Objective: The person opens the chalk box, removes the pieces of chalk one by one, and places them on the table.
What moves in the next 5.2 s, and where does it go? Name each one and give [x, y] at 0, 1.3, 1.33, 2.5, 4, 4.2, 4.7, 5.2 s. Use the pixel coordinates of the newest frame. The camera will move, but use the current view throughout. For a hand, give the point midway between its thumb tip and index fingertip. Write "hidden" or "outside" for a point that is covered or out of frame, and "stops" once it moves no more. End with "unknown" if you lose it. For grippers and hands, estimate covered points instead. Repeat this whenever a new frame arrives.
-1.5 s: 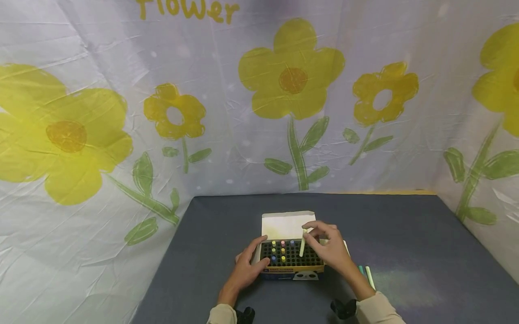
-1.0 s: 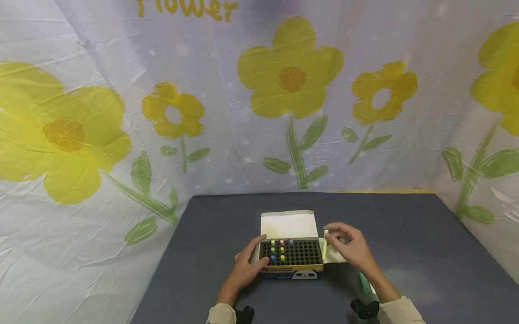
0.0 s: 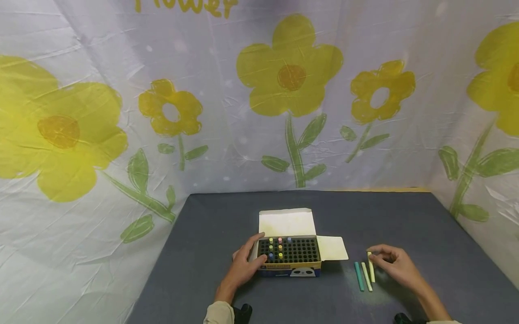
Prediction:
right hand: [361, 252] [361, 263] [361, 263] [345, 244] [295, 243] [290, 242] [285, 240] [284, 241]

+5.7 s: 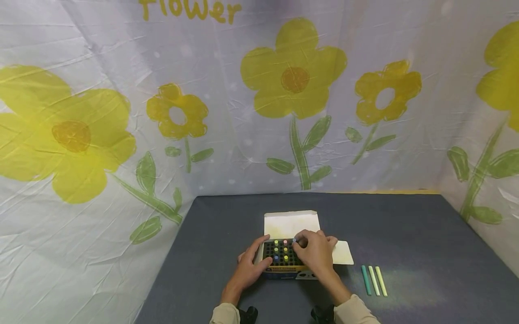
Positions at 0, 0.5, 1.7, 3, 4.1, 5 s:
blue chalk stick: [294, 241] [294, 240] [303, 240] [367, 262] [388, 279] [388, 281]
right hand: [289, 241] [288, 239] [302, 228] [362, 248] [377, 264] [376, 265]

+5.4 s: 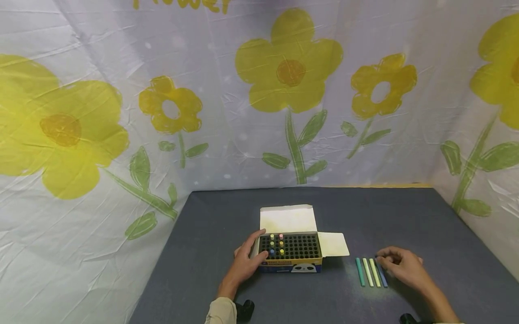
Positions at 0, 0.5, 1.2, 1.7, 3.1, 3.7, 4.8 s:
right hand: [370, 256] [364, 241] [329, 230] [303, 237] [277, 252] [276, 252] [275, 242]

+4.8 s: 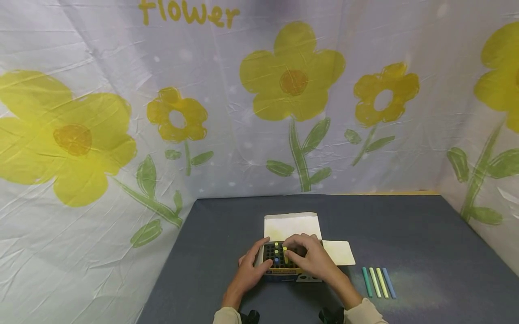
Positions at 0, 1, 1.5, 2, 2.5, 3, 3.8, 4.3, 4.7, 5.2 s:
bright yellow chalk stick: [285, 255] [305, 249] [331, 251] [367, 258] [393, 273] [395, 281] stops
right hand: [279, 249] [302, 235] [328, 237] [363, 244] [384, 257] [383, 266] [382, 270] [383, 265] [374, 253] [349, 244]

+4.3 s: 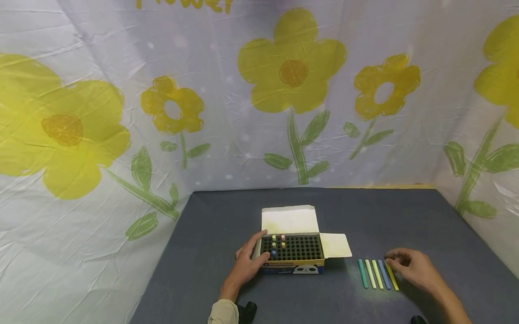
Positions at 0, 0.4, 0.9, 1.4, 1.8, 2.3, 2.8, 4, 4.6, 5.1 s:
orange-yellow chalk stick: [283, 245] [283, 245] [283, 245] [283, 245] [283, 245] [283, 245] [284, 245] [283, 241] [296, 239] [318, 244]
right hand: [379, 258] [371, 247] [346, 238] [317, 235] [294, 239] [280, 244] [278, 245] [277, 236] [293, 227] [315, 231]

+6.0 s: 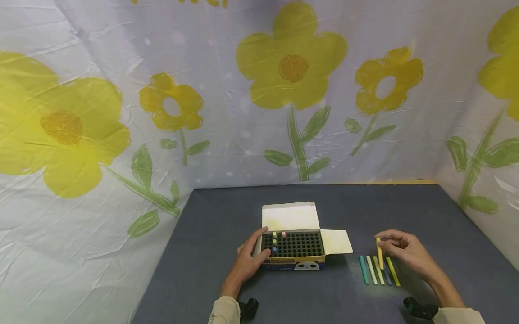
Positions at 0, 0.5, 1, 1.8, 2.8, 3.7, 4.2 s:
orange-yellow chalk stick: [379, 254] [401, 267] [400, 270] stops
right hand: [371, 239] [389, 251] [387, 255] [386, 252] [343, 229] [293, 228] [283, 233]

